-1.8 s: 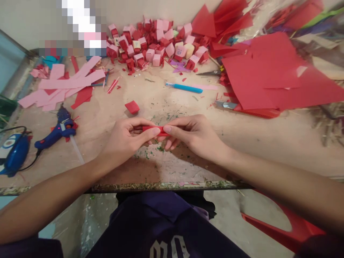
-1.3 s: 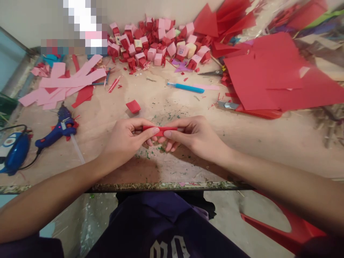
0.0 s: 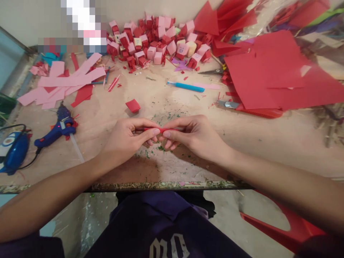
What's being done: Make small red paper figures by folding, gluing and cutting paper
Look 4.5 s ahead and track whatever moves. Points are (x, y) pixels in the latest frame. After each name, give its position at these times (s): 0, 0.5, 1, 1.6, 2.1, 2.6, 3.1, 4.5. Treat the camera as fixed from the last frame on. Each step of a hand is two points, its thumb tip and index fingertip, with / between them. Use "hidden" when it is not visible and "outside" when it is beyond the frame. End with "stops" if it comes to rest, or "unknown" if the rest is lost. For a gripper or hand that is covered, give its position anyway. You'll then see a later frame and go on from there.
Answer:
small folded red paper strip: (162, 131) (163, 133) (161, 134) (160, 132) (162, 134) (163, 132) (162, 131) (164, 138)
left hand: (161, 130)/(161, 130) (161, 135)/(164, 136) (158, 133)/(155, 146) (161, 134)/(161, 139) (158, 135)/(155, 146) (159, 133)/(159, 141) (160, 133)/(163, 135) (161, 135)/(159, 135)
right hand: (159, 133)/(158, 134) (161, 137)/(160, 146) (161, 136)/(164, 148) (163, 133)/(165, 145) (164, 135)/(163, 145) (165, 133)/(162, 138) (165, 131)/(163, 137) (167, 138)/(158, 142)

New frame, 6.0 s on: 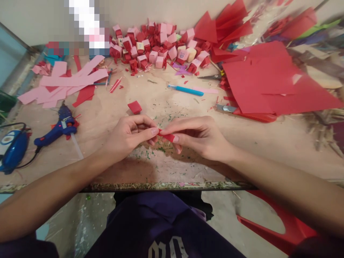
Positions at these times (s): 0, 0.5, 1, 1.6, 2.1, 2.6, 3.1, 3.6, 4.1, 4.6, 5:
left hand: (161, 131)/(158, 133) (162, 132)/(159, 135) (159, 130)/(164, 135) (160, 133)/(163, 135) (162, 134)/(163, 139) (162, 133)/(163, 133) (164, 136)/(164, 136) (162, 139)/(167, 139) (163, 137)/(164, 137) (161, 133)/(162, 133) (162, 134)/(161, 137)
right hand: (168, 139)/(162, 138) (163, 141)/(165, 138) (162, 135)/(164, 136) (163, 136)/(162, 139) (162, 138)/(165, 143) (166, 132)/(163, 129) (166, 132)/(167, 125) (164, 132)/(168, 131) (163, 134)/(165, 131) (163, 137)/(164, 133) (161, 139)/(163, 135)

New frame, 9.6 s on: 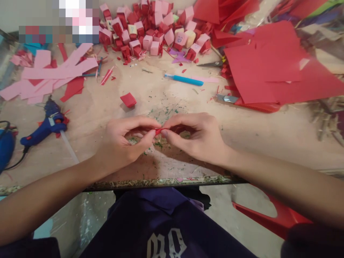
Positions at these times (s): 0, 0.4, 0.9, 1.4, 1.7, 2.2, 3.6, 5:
small folded red paper strip: (159, 131) (160, 131) (161, 131) (159, 131) (161, 133) (160, 139) (162, 124) (161, 126)
left hand: (153, 132)/(161, 131) (155, 132)/(158, 130) (162, 133)/(159, 132) (159, 132)/(156, 128) (159, 132)/(157, 131) (158, 135)/(156, 140) (158, 131)/(158, 132) (161, 130)/(160, 130)
right hand: (161, 131)/(161, 136) (162, 131)/(162, 136) (162, 132)/(162, 136) (163, 136)/(155, 137) (160, 137)/(154, 139) (158, 153)/(154, 147) (164, 122)/(166, 115) (156, 135)/(160, 130)

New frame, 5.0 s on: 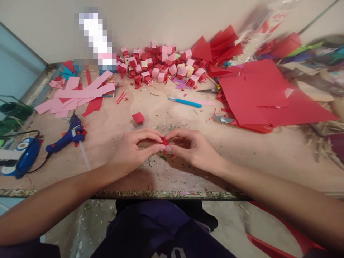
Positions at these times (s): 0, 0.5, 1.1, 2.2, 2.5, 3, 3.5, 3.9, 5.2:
small folded red paper strip: (165, 141) (165, 141) (165, 142) (166, 139) (168, 137) (169, 135) (167, 138) (168, 137) (160, 140)
small red paper box: (139, 118) (139, 118) (143, 122) (155, 144) (155, 143) (156, 142) (155, 141) (155, 139) (150, 138)
left hand: (165, 145)/(165, 145) (146, 124)/(145, 116) (145, 117)/(147, 114) (157, 146)/(165, 141) (157, 145)/(162, 140) (157, 144)/(162, 138) (158, 146)/(163, 138) (157, 143)/(163, 133) (66, 145)/(69, 141)
right hand: (161, 149)/(164, 145) (163, 142)/(166, 144) (163, 143)/(166, 145) (165, 141)/(165, 142) (167, 137)/(168, 139) (167, 137)/(168, 138) (167, 138)/(167, 140) (167, 138)/(167, 139) (160, 141)/(161, 143)

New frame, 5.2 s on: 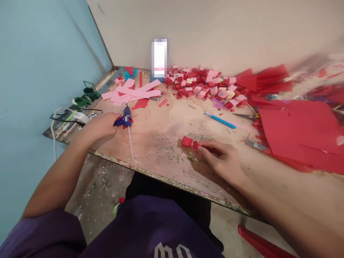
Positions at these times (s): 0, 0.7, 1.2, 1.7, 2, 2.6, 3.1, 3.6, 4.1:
small folded red paper strip: (196, 145) (150, 143) (147, 133) (150, 129) stops
blue hot glue gun: (125, 119) (114, 129) (121, 133) stops
left hand: (119, 127)/(121, 125) (123, 135)/(124, 138) (128, 142)/(125, 148) (127, 143)/(124, 150) (128, 143)/(124, 150) (128, 142)/(123, 150) stops
right hand: (196, 146)/(195, 149) (151, 144)/(150, 147) (146, 133)/(147, 135) (149, 130)/(150, 131) stops

